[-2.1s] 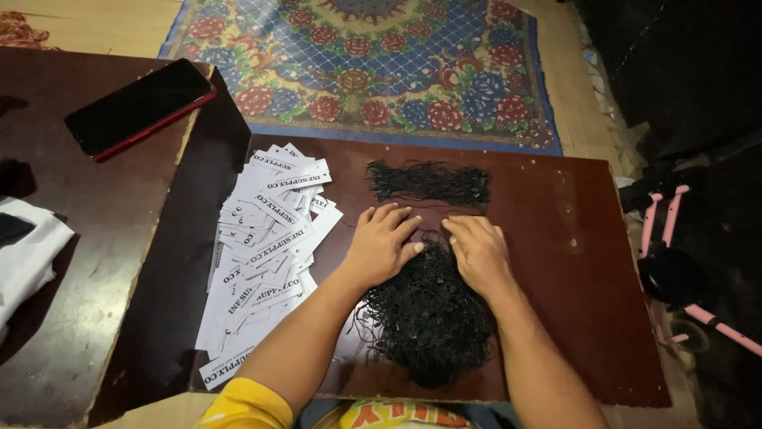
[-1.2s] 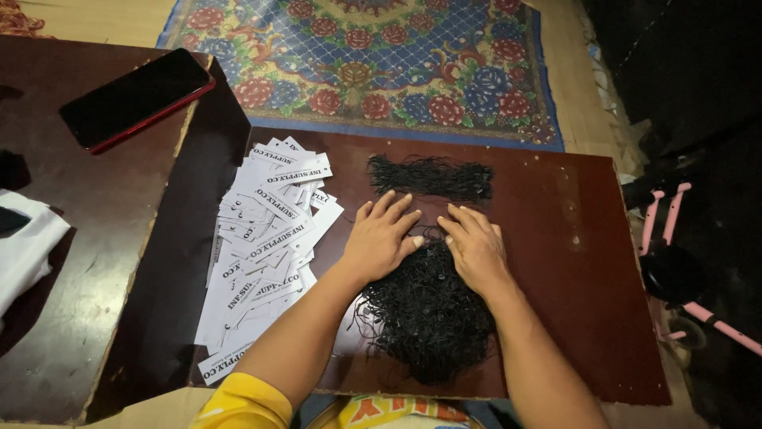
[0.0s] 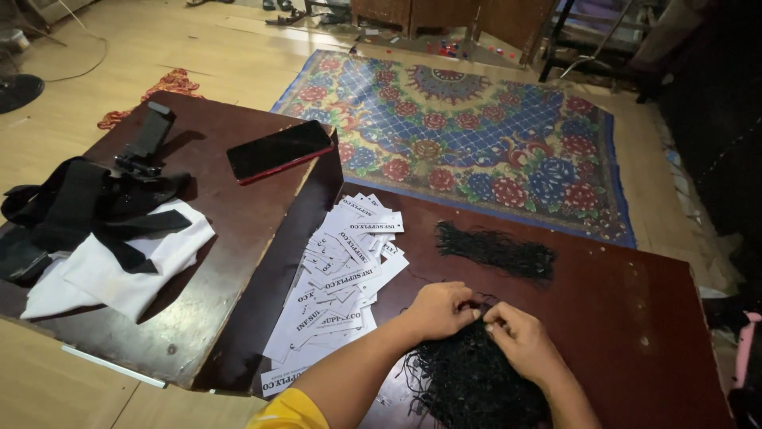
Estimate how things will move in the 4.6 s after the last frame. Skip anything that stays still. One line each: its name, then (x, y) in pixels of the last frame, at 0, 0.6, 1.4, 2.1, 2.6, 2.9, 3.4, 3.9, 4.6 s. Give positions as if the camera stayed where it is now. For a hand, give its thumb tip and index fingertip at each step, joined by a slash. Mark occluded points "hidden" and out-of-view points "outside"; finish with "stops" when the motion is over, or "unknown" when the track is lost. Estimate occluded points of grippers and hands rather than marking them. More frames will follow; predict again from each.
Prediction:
left hand: (476, 313)/(475, 305) (472, 317)/(477, 304) (481, 314)/(489, 302) (482, 347)/(488, 318) (475, 317)/(483, 310) (479, 317)/(484, 310) (482, 339)/(486, 314) (480, 314)/(481, 308) (482, 318)/(486, 311)
right hand: (491, 327)/(488, 328) (484, 338)/(491, 342) (504, 341)/(505, 340) (500, 349)/(497, 324) (501, 333)/(500, 329) (498, 321)/(498, 306) (497, 323)/(499, 335) (502, 320)/(497, 306) (494, 315)/(491, 306)

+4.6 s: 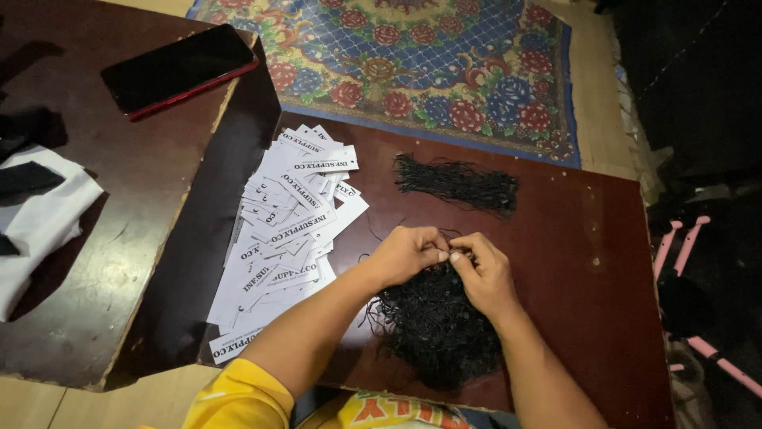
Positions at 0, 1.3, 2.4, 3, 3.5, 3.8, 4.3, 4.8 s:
thin black string: hidden hidden hidden hidden (468, 245) (468, 248) (467, 252) (469, 217)
left hand: (442, 258)/(447, 250) (447, 263)/(458, 234) (450, 274)/(454, 252) (453, 280)/(449, 263) (448, 255)/(449, 267) (454, 275)/(458, 229) (456, 271)/(456, 266) (415, 216)/(416, 223)
right hand: (455, 254)/(452, 245) (449, 259)/(446, 259) (450, 266)/(445, 259) (466, 253)/(462, 247) (492, 238)/(487, 235) (461, 251)/(461, 253) (481, 240)/(480, 239) (528, 226)/(532, 220)

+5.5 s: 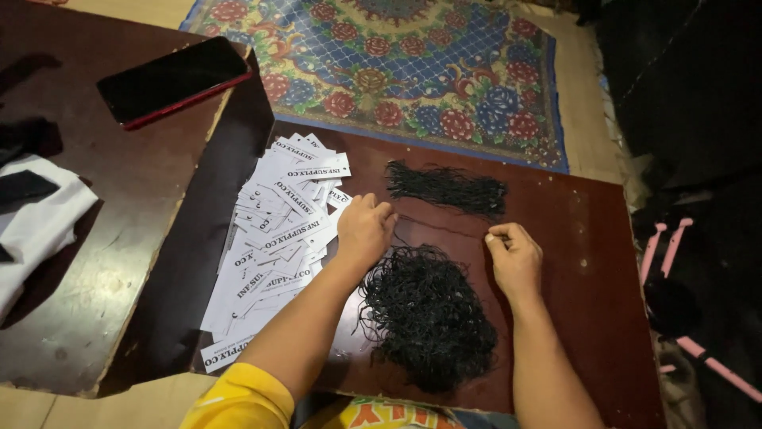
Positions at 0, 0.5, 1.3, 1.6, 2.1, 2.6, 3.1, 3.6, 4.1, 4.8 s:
thin black string: (442, 228) (445, 226) (449, 236) (450, 236) (454, 235) (448, 220) (450, 212) (450, 217) (453, 216) hidden
left hand: (394, 219)/(384, 219) (400, 212)/(392, 219) (390, 212)/(387, 208) (404, 212)/(410, 197) (419, 233)/(411, 205) (413, 234)/(398, 206) (412, 232)/(398, 202) (396, 212)/(397, 193) (422, 236)/(424, 223) (483, 325)/(477, 318)
right hand: (492, 238)/(493, 232) (497, 238)/(497, 230) (506, 236)/(507, 230) (509, 241)/(504, 235) (509, 246)/(501, 239) (501, 253)/(494, 237) (497, 249)/(497, 228) (496, 247)/(501, 222) (483, 239)/(478, 224) (469, 250)/(462, 243)

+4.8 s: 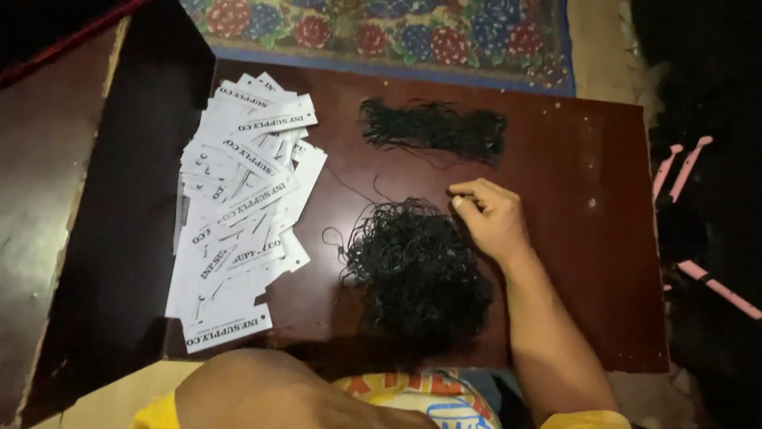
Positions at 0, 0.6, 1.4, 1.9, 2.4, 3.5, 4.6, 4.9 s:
thin black string: hidden hidden (456, 225) (452, 198) (440, 211) (461, 191) (426, 175) (425, 163)
left hand: (465, 330)/(458, 313) (379, 216)/(377, 204) (401, 203)/(385, 194) (410, 218)/(421, 209) (431, 219)/(438, 216) (398, 204)/(410, 205) (364, 171)/(353, 174) (361, 170)/(352, 169)
right hand: (456, 199)/(448, 191) (455, 265)/(453, 265) (490, 232)/(488, 210) (486, 185)/(475, 173) (454, 198)/(440, 191) (512, 169)/(522, 161) (487, 187)/(484, 180) (488, 186)/(484, 177)

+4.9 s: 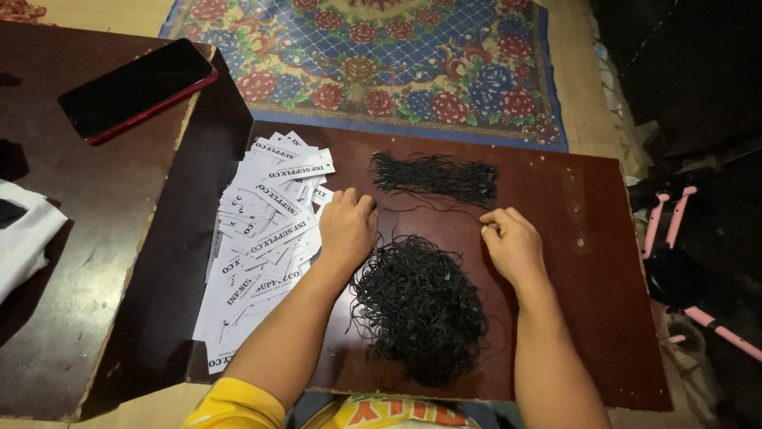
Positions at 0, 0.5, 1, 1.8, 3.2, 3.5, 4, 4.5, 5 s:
left hand: (374, 214)/(367, 212) (379, 221)/(382, 212) (381, 224)/(381, 204) (413, 241)/(407, 217) (417, 238)/(411, 214) (418, 238)/(411, 212) (395, 217)/(403, 206) (434, 274)/(436, 253) (436, 264)/(437, 268)
right hand: (486, 231)/(482, 223) (493, 234)/(487, 224) (495, 235)/(493, 221) (487, 236)/(485, 227) (438, 239)/(435, 216) (463, 231)/(460, 217) (450, 267)/(446, 266) (459, 269)/(459, 259) (473, 242)/(477, 232)

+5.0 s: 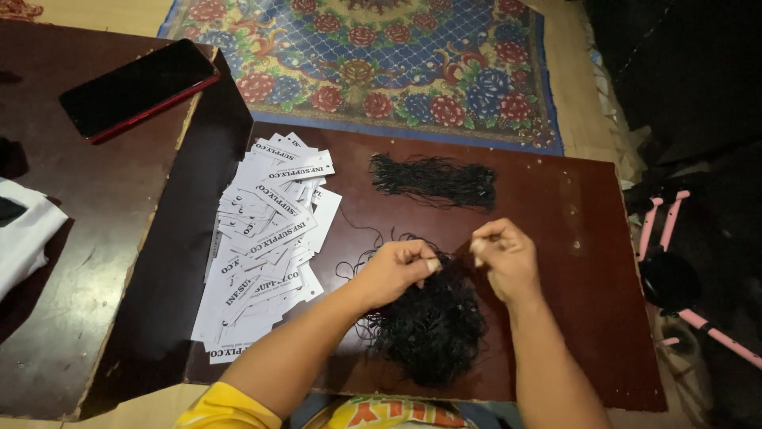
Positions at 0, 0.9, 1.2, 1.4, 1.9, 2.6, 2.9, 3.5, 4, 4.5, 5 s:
thin black string: (458, 251) (451, 227) (432, 221) (432, 221) (431, 221) (436, 220) (432, 217) (433, 218) (431, 215) (431, 214) (441, 216)
left hand: (437, 264)/(438, 267) (406, 237)/(407, 238) (383, 213)/(373, 215) (383, 213)/(373, 215) (382, 212)/(370, 215) (382, 216)/(370, 214) (360, 201)/(367, 195) (371, 221)/(377, 221) (373, 223)/(377, 215) (373, 222)/(377, 211) (403, 235)/(407, 219)
right hand: (473, 243)/(477, 233) (499, 225)/(502, 220) (481, 234)/(480, 228) (486, 231)/(483, 225) (484, 231)/(479, 224) (495, 228)/(493, 217) (502, 231)/(493, 221) (496, 234)/(483, 228) (487, 233)/(482, 221) (485, 233)/(483, 222) (493, 230)/(486, 219)

